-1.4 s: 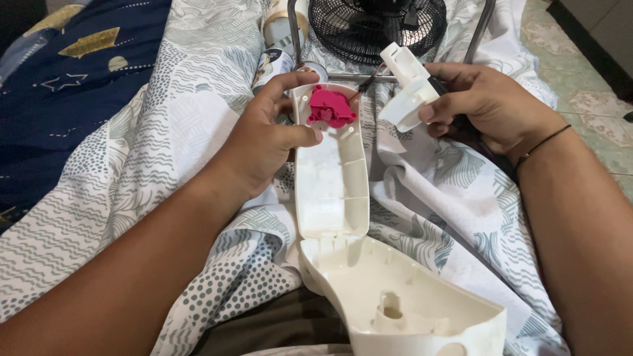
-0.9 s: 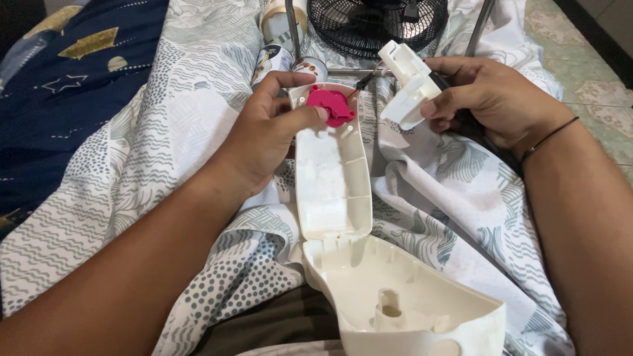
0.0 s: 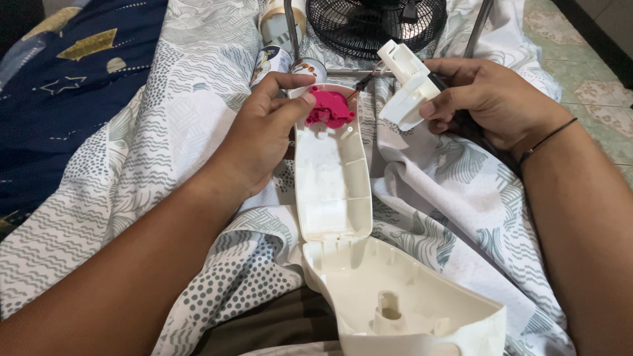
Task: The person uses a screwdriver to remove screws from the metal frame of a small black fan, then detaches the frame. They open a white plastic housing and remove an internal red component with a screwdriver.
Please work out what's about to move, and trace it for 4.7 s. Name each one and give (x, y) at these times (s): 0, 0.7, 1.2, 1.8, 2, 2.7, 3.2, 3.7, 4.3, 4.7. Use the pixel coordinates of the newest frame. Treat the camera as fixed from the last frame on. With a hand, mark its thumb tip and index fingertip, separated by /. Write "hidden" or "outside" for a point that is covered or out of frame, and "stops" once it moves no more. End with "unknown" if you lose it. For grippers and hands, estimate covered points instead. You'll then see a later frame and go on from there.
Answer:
white hinged plastic housing: (339, 234) (342, 234) (344, 232) (355, 221) (355, 224) stops
small white plastic mechanism with wires: (408, 87) (407, 87) (410, 83) (415, 67) (415, 68) (416, 68) (414, 73) stops
left hand: (310, 98)/(312, 83) (300, 94)/(307, 87) (285, 89)/(310, 80) (298, 85)/(328, 74) (311, 116)/(333, 79) (328, 119)/(329, 81) (348, 130)/(318, 85) (336, 128)/(317, 87) (336, 127)/(318, 88) (348, 135)/(317, 86)
right hand: (424, 111)/(405, 79) (425, 112)/(405, 77) (428, 109)/(406, 74) (436, 93)/(414, 82) (434, 94)/(412, 82) (434, 94)/(413, 83) stops

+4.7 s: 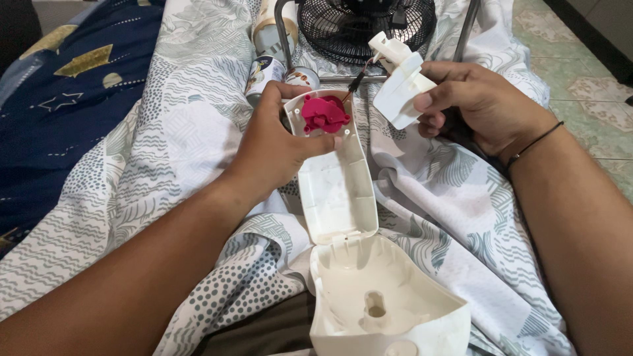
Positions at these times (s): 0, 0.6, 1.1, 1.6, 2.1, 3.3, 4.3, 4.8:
left hand: (339, 142)/(308, 95) (337, 139)/(306, 96) (329, 136)/(310, 96) (336, 142)/(309, 96) (328, 136)/(313, 97) (327, 135)/(307, 96) (339, 141)/(303, 102) (332, 140)/(308, 103)

